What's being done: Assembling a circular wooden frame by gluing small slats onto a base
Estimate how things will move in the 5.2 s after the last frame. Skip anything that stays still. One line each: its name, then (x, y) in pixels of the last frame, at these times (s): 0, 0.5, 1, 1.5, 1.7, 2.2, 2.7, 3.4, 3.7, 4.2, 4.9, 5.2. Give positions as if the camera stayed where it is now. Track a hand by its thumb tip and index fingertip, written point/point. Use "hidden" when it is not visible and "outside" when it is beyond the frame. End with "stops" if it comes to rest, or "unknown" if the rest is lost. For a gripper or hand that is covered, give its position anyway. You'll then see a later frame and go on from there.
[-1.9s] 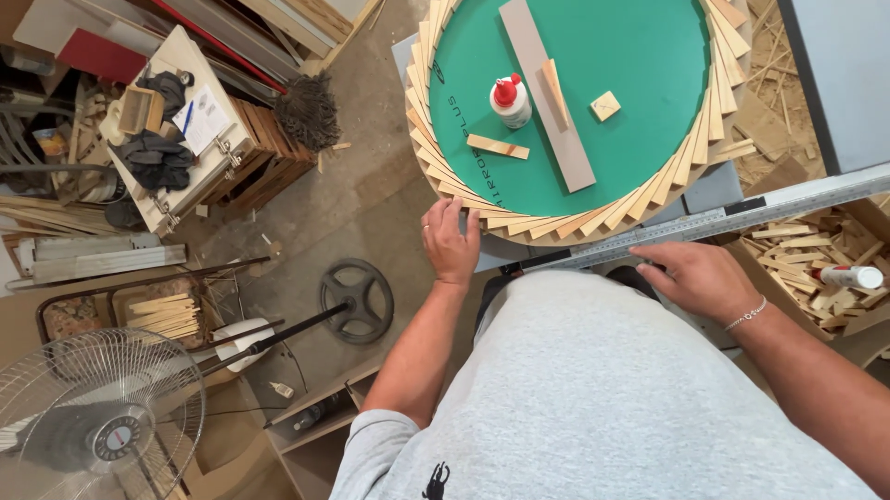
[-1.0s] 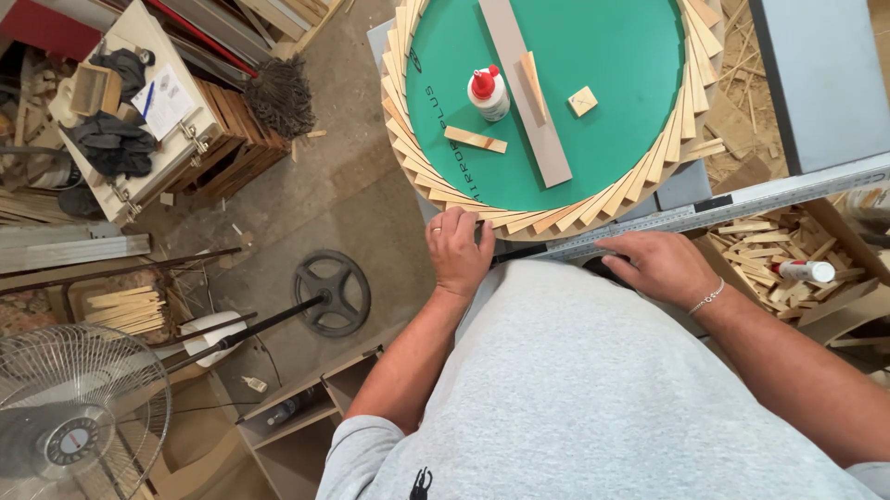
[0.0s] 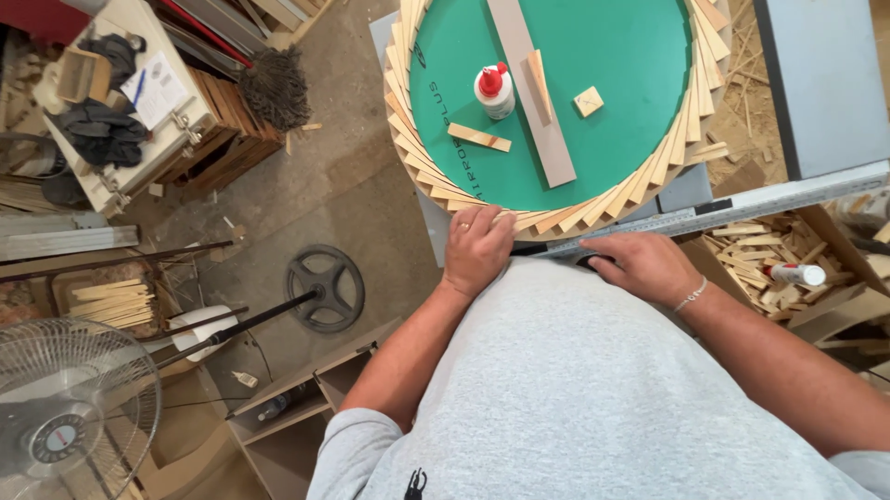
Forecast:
left hand: (516, 226)/(511, 219) (524, 223)/(523, 227) (524, 223)/(527, 224) (527, 223)/(527, 222) (528, 223)/(526, 222) (527, 224)/(527, 221) (528, 224)/(527, 222) (523, 223)/(521, 221) (522, 223)/(518, 222) (522, 225)/(518, 223) (711, 88)/(701, 39) (710, 52)/outside
right hand: (593, 263)/(582, 244) (580, 266)/(565, 231) (602, 254)/(595, 221) (635, 228)/(639, 199) (649, 213)/(656, 185) (677, 181)/(684, 151) (708, 144)/(704, 117) (727, 108)/(707, 84) (726, 109)/(707, 84) (723, 95)/(702, 89) (714, 64)/(722, 57) (710, 59)/(711, 55)

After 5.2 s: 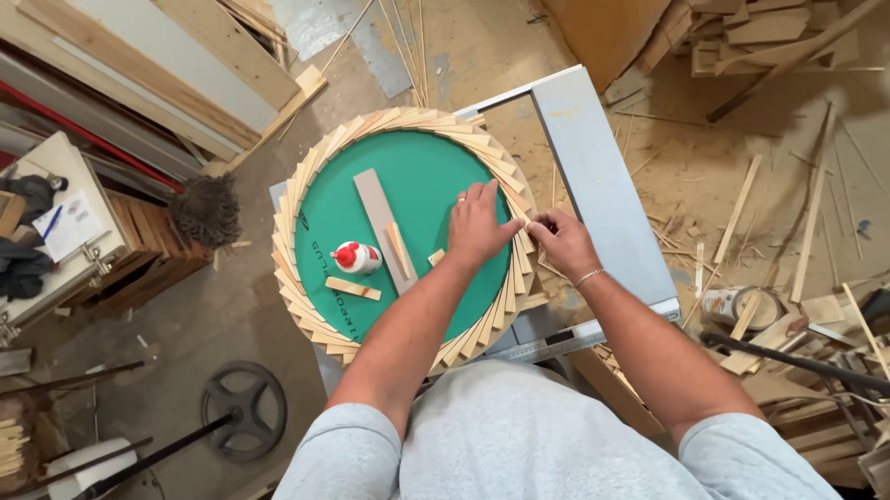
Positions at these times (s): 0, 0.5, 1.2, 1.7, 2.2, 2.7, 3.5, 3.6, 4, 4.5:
left hand: (520, 225)/(495, 184) (524, 232)/(523, 215) (522, 248)/(522, 234) (526, 249)/(525, 226) (530, 254)/(525, 223) (529, 255)/(526, 225) (525, 258)/(523, 236) stops
right hand: (528, 224)/(531, 220) (527, 222)/(527, 217) (539, 208)/(526, 199) (526, 176)/(509, 167) (506, 145)/(490, 139) (474, 126)/(465, 125) (433, 113)/(418, 113) (430, 112)/(416, 114) (419, 114)/(398, 115) (423, 119)/(398, 117)

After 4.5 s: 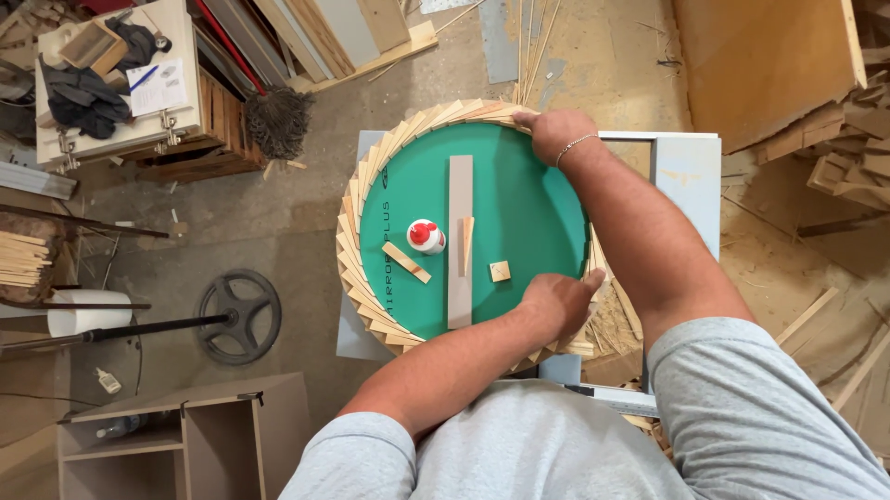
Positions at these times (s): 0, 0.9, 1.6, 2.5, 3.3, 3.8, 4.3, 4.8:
right hand: (541, 130)/(516, 118) (549, 113)/(530, 108) (561, 112)/(536, 126) (592, 146)/(573, 142) (620, 196)/(596, 185) (626, 220)/(609, 209) (617, 228)/(607, 206) (616, 227)/(606, 207)

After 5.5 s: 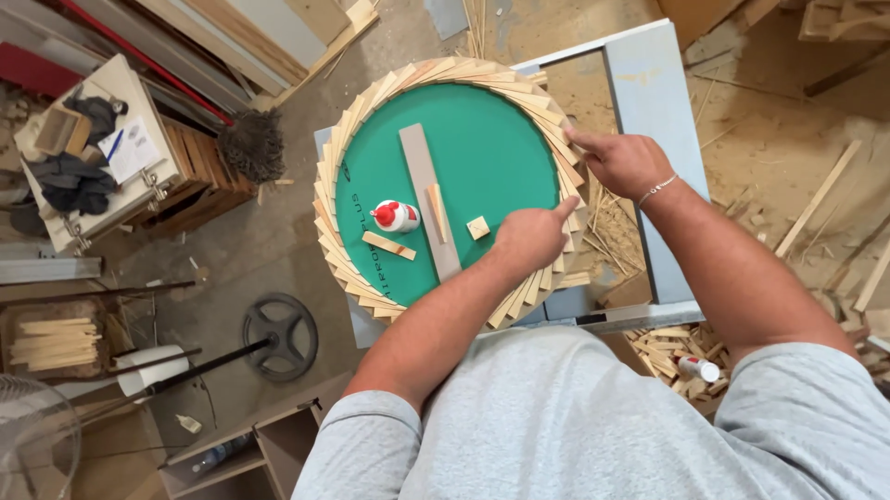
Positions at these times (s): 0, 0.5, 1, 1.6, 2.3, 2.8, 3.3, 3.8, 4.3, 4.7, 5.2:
left hand: (566, 240)/(573, 202) (552, 228)/(572, 196) (545, 232)/(573, 196) (544, 225)/(567, 191) (540, 224)/(567, 191) stops
right hand: (589, 156)/(568, 132) (592, 204)/(587, 182) (584, 235)/(576, 218) (565, 275)/(559, 248) (542, 312)/(532, 283) (525, 330)/(517, 301) (493, 349)/(486, 318) (466, 355)/(458, 327) stops

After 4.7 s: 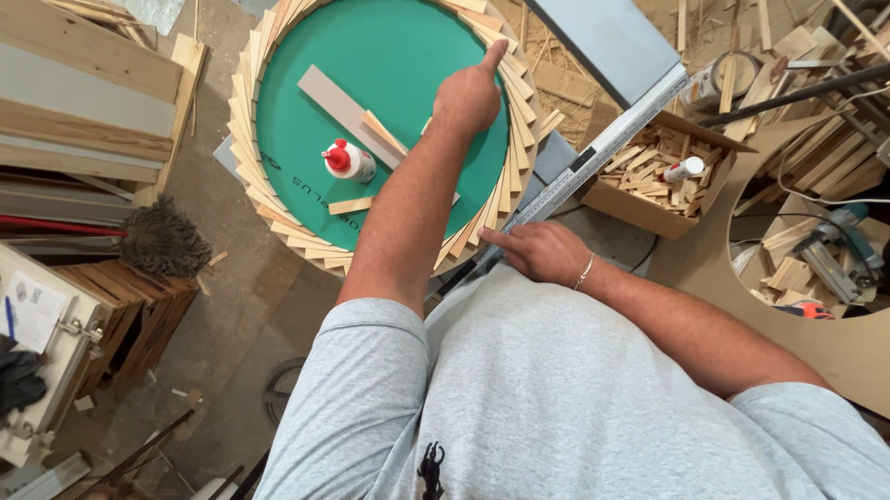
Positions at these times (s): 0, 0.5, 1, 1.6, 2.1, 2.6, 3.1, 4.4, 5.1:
left hand: (490, 87)/(501, 38) (488, 89)/(502, 39) (497, 103)/(501, 57) (388, 278)/(382, 274) (428, 286)/(394, 259) (357, 249)/(304, 237) (343, 221)/(277, 215) (463, 245)/(447, 235) (478, 256)/(460, 238)
right hand: (504, 254)/(483, 233) (507, 257)/(482, 233) (511, 258)/(483, 232) (509, 258)/(482, 232) (507, 263)/(483, 230) (505, 265)/(482, 231) (505, 262)/(482, 232) (550, 170)/(532, 161) outside

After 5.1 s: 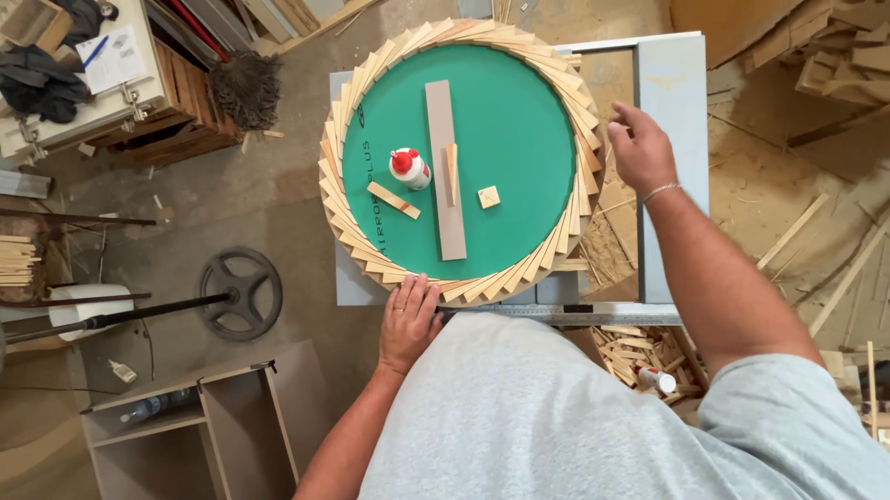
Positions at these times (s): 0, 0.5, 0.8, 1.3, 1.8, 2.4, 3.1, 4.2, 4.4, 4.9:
right hand: (606, 128)/(608, 108) (596, 133)/(610, 110) (590, 116)/(608, 91) (573, 72)/(594, 45) (551, 45)/(575, 14) (515, 25)/outside (541, 68)/(528, 50) (599, 233)/(582, 223) (588, 246)/(576, 240) (563, 275)/(548, 268)

